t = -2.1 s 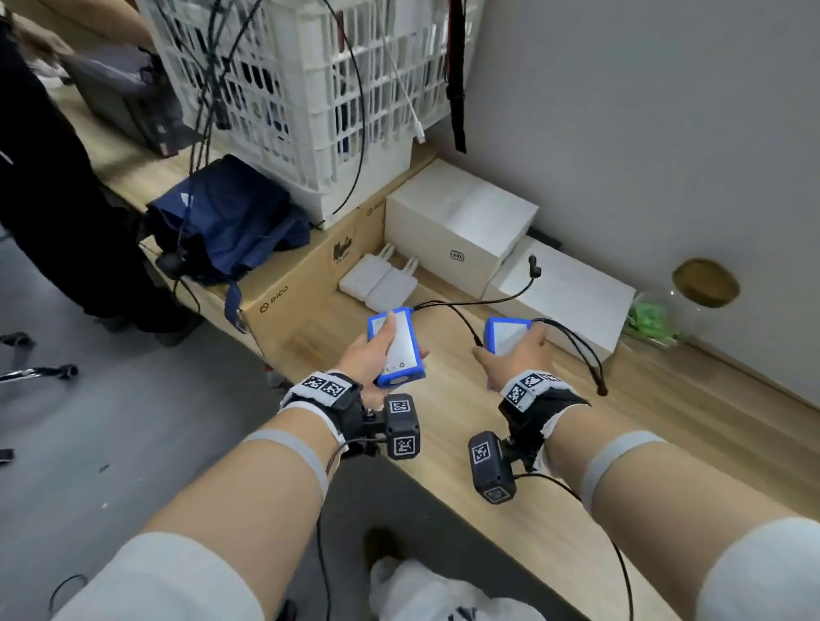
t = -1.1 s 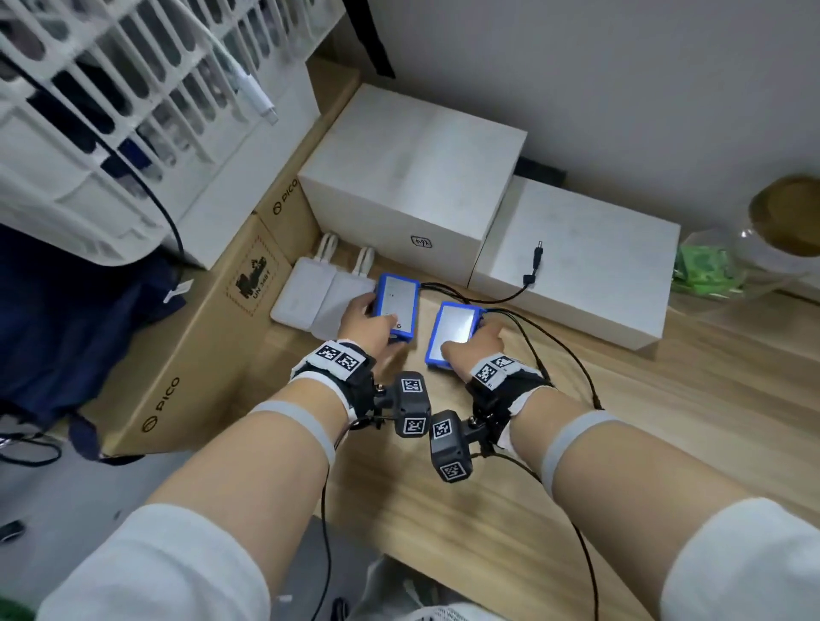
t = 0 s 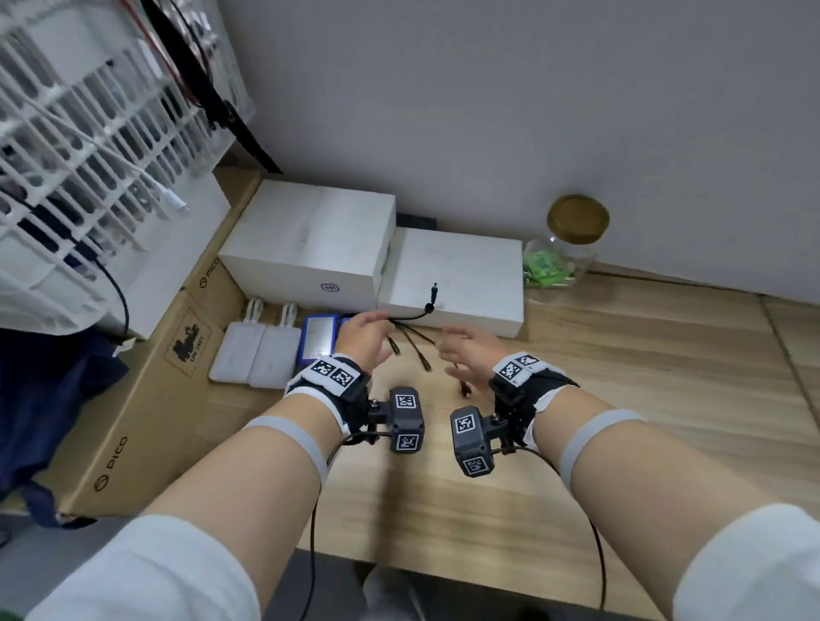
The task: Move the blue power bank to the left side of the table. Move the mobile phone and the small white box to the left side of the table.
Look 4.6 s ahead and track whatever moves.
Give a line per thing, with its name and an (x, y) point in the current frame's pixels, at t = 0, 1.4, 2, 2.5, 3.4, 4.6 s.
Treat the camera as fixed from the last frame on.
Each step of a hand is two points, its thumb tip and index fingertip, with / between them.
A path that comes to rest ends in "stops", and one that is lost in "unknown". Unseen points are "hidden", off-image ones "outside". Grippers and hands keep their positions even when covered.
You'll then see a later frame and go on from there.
left hand: (391, 330)/(394, 315) outside outside outside outside outside
right hand: (436, 347)/(439, 332) outside outside outside outside outside

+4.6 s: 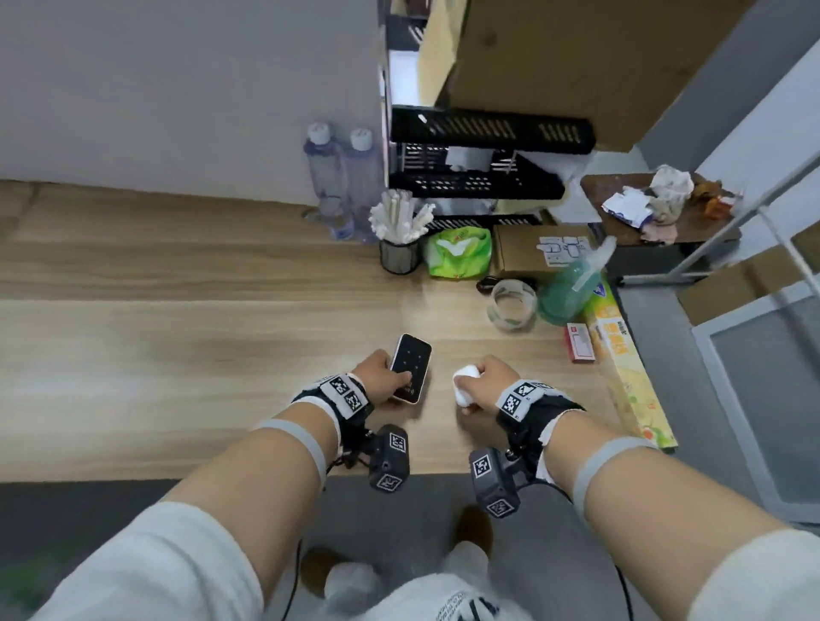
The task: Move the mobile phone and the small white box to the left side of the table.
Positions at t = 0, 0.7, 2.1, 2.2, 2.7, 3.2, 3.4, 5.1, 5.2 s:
black mobile phone: (410, 368) outside outside outside outside outside outside outside outside
small white box: (465, 384) outside outside outside outside outside outside outside outside
left hand: (408, 376)/(399, 375) outside outside outside outside outside outside outside outside
right hand: (454, 383)/(462, 391) outside outside outside outside outside outside outside outside

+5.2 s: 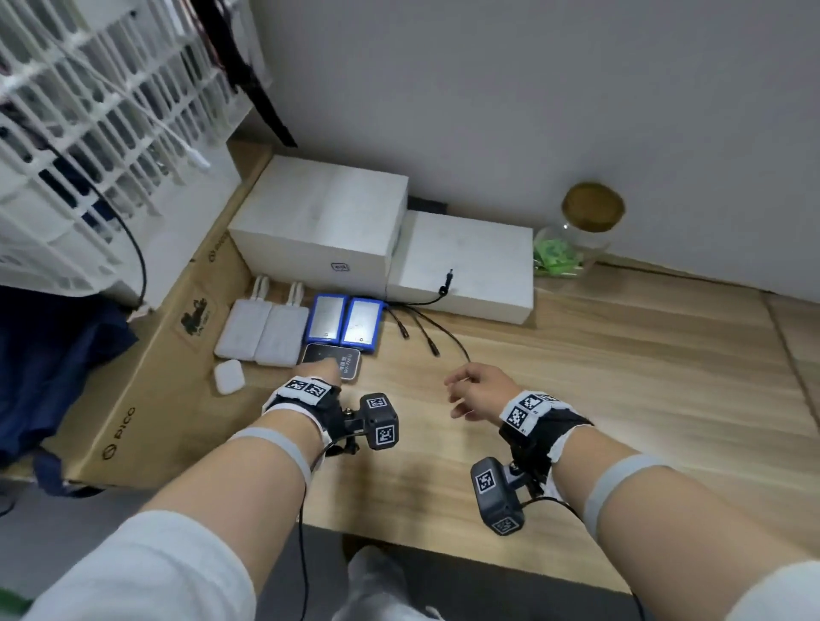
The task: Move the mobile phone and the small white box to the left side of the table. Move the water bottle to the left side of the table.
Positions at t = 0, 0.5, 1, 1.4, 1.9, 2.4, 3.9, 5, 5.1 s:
clear water bottle: hidden hidden outside outside outside outside outside outside (795, 418)
clear water bottle: hidden hidden outside outside outside outside outside outside (819, 379)
left hand: (341, 363)/(344, 367) outside outside outside outside outside outside outside/(771, 417) (773, 403)/(727, 388)
right hand: (453, 386)/(447, 386) outside outside outside outside outside outside outside (812, 378)/(795, 343)

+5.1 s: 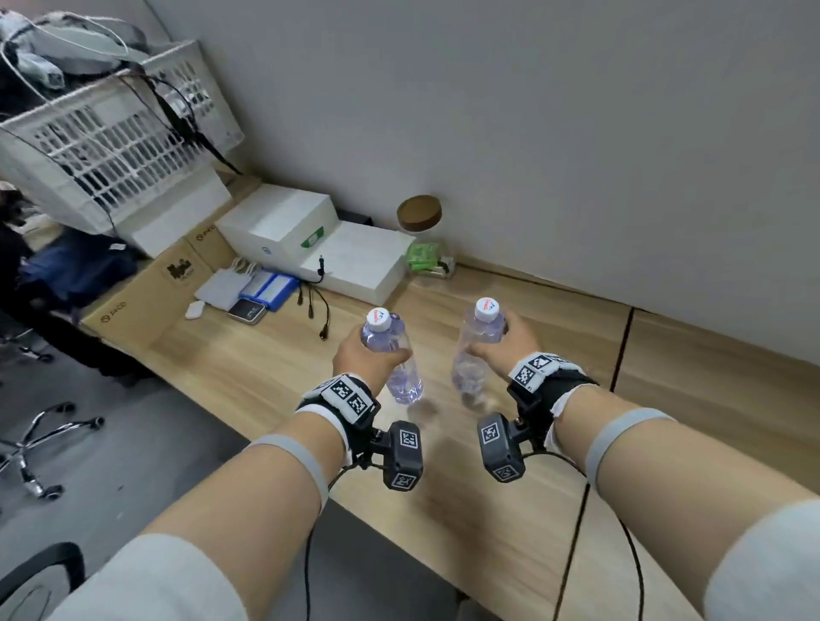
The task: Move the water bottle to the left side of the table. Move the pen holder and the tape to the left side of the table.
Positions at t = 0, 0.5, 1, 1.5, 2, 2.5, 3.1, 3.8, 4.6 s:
clear water bottle: (391, 355) (447, 285) (466, 238) (470, 233) (466, 242) stops
clear water bottle: (478, 348) (500, 297) (496, 251) stops
left hand: (408, 351)/(384, 336) (457, 281)/(441, 267) (463, 235)/(455, 222) (462, 242)/(455, 229) (569, 327)/(568, 324) outside unknown
right hand: (465, 344)/(482, 319) (490, 289)/(505, 274) (479, 242)/(504, 228) (485, 240)/(517, 238) (622, 321)/(639, 331) unknown

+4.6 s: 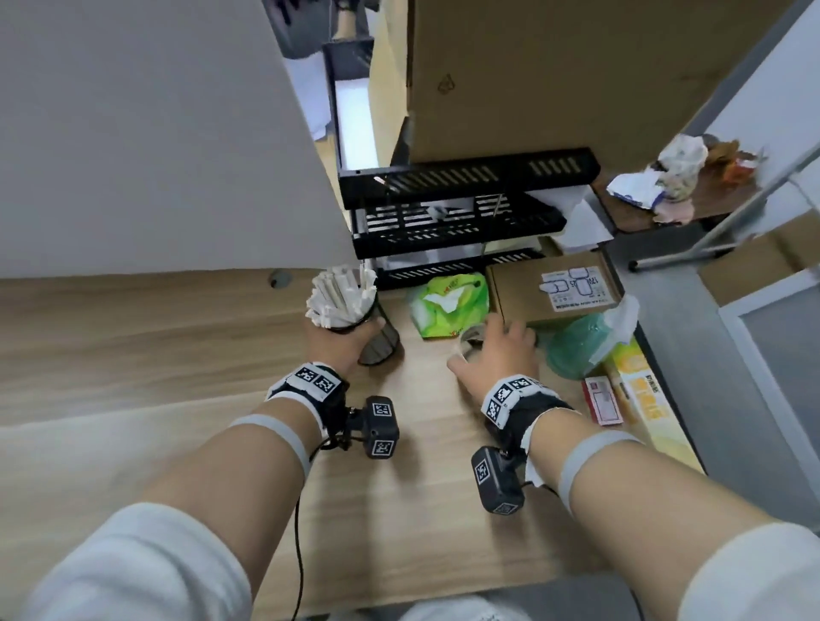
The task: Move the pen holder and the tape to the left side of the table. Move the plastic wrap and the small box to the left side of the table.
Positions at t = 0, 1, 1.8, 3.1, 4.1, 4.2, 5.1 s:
mesh pen holder with white sticks: (359, 323) outside outside outside outside stops
roll of clear tape: (475, 343) outside outside outside outside stops
left hand: (383, 322)/(347, 299) outside outside outside outside outside outside
right hand: (455, 363)/(488, 329) outside outside outside outside outside outside

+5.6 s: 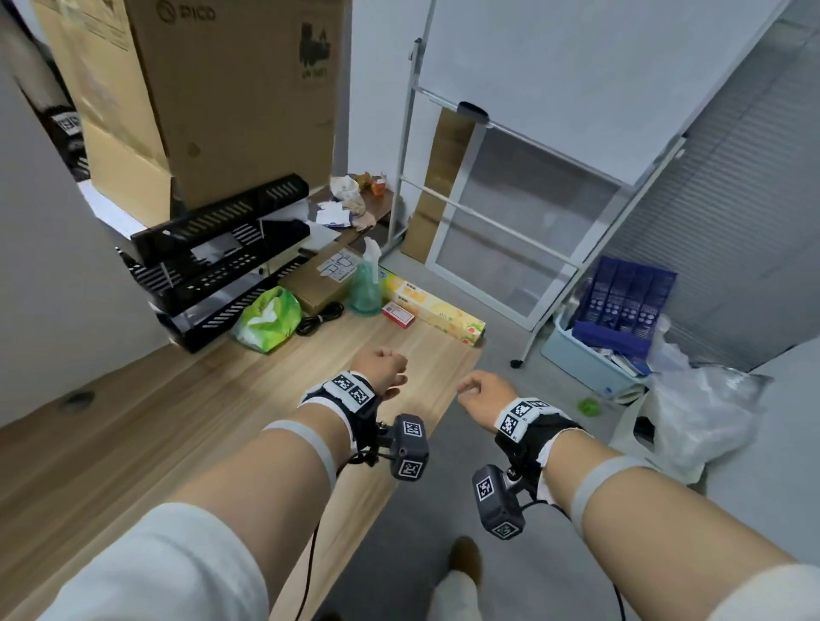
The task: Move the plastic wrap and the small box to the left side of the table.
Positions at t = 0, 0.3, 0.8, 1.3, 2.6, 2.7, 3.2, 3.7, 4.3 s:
long yellow plastic wrap box: (433, 309) (433, 309) (409, 293) (422, 299) hidden hidden hidden hidden hidden
left hand: (402, 362)/(404, 361) (406, 331)/(391, 321) (421, 318)/(392, 302) (424, 331)/(392, 321) unknown
right hand: (462, 397)/(453, 395) (461, 334)/(455, 321) (429, 323)/(433, 302) (443, 329)/(452, 315) outside unknown

